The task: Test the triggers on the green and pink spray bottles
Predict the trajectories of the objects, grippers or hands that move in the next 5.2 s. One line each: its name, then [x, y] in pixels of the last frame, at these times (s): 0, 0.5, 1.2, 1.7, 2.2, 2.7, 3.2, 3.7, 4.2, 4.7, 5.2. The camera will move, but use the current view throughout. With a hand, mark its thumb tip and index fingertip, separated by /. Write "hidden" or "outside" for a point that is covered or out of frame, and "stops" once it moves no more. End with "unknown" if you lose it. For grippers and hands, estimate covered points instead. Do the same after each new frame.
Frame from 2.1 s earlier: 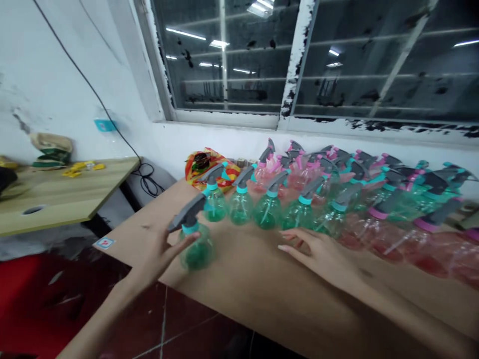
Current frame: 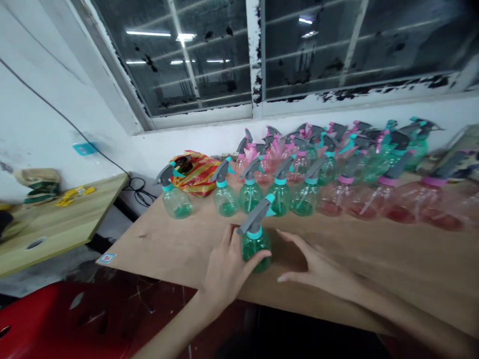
green spray bottle: [256, 244] [328, 241] [331, 231] [327, 219] [330, 217] [330, 216] [330, 217] [327, 219] stops
left hand: [265, 251]/[244, 229] [352, 253]/[327, 221] [343, 210]/[348, 207] [331, 202]/[333, 203] [331, 202]/[335, 203] [336, 202]/[340, 203] [333, 203]/[338, 204] [336, 206]/[338, 203] [343, 205]/[344, 200] stops
right hand: [283, 275]/[281, 233] [323, 271]/[320, 225] [325, 266]/[314, 217] [343, 259]/[326, 221] [337, 250]/[324, 223] stops

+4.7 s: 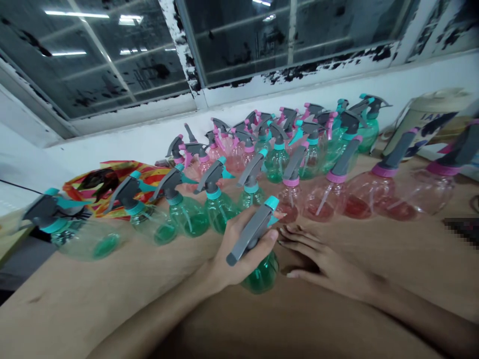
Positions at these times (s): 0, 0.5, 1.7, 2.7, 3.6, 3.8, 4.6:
left hand: [275, 231]/[278, 225] [275, 233]/[280, 221] [274, 232]/[277, 228] [269, 236]/[267, 237] [269, 235]/[268, 237] unknown

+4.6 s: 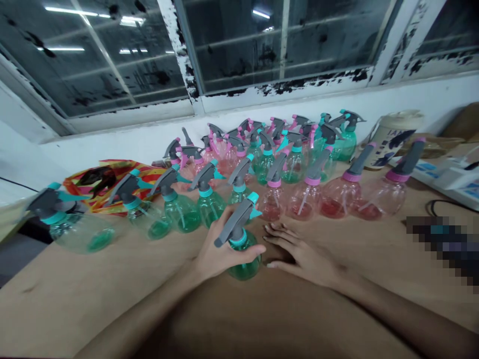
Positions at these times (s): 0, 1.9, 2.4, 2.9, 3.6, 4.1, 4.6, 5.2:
green spray bottle: [147, 215] [147, 215] [144, 226] [127, 312] [229, 274] [234, 256] [239, 251] [244, 249]
right hand: [271, 268]/[263, 238] [131, 231]/[150, 200] [131, 226]/[146, 208] [139, 319]/[144, 284] [247, 290]/[249, 247] [272, 266]/[265, 239] stops

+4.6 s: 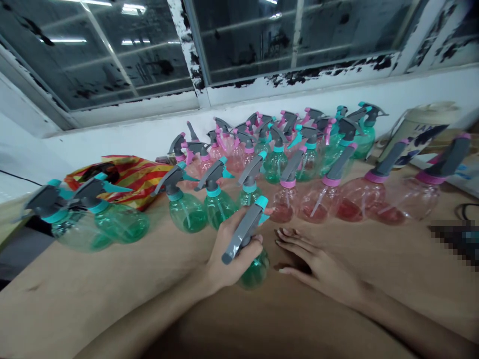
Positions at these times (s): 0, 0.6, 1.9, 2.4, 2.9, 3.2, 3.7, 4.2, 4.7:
left hand: [261, 236]/[267, 226] [272, 237]/[282, 224] [266, 236]/[276, 223] [267, 236]/[275, 228] [267, 236]/[276, 218] [267, 236]/[276, 219] [266, 234]/[274, 227] stops

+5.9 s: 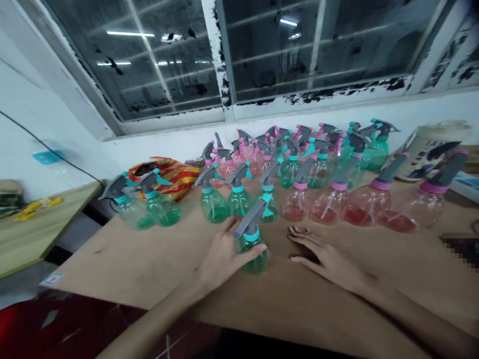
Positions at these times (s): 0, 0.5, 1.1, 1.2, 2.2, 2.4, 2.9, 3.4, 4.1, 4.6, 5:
green spray bottle: [254, 246] [178, 229] [185, 209] [185, 209] [186, 202] stops
green spray bottle: [213, 201] [213, 201] [213, 201] [213, 201] [207, 222] [201, 252] [233, 263] [255, 253] [261, 233] stops
left hand: [262, 246]/[256, 226] [177, 224]/[169, 215] [186, 206]/[177, 198] [186, 205]/[177, 197] [161, 247]/[161, 230] [189, 254]/[182, 220] [239, 241]/[251, 223] [262, 233]/[275, 218] [270, 217]/[285, 205] [271, 214]/[281, 211] [269, 214]/[275, 213]
right hand: [295, 260]/[288, 237] [274, 246]/[273, 233] [207, 213]/[216, 197] [204, 212]/[212, 193] [195, 221]/[204, 206] [191, 254]/[199, 236] [245, 282]/[250, 247] [294, 261]/[287, 235] [290, 251]/[284, 233] stops

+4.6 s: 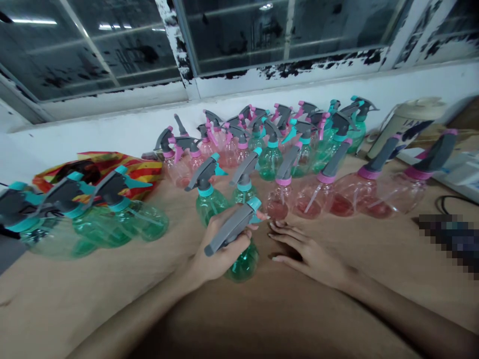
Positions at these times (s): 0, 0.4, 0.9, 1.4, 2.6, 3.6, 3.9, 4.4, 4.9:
left hand: [250, 230]/[264, 223] [247, 228]/[256, 225] [243, 235]/[261, 218] [245, 235]/[264, 214] [244, 231]/[262, 210] [243, 235]/[260, 221] [242, 236]/[261, 219] [245, 235]/[266, 218] [240, 233]/[260, 222]

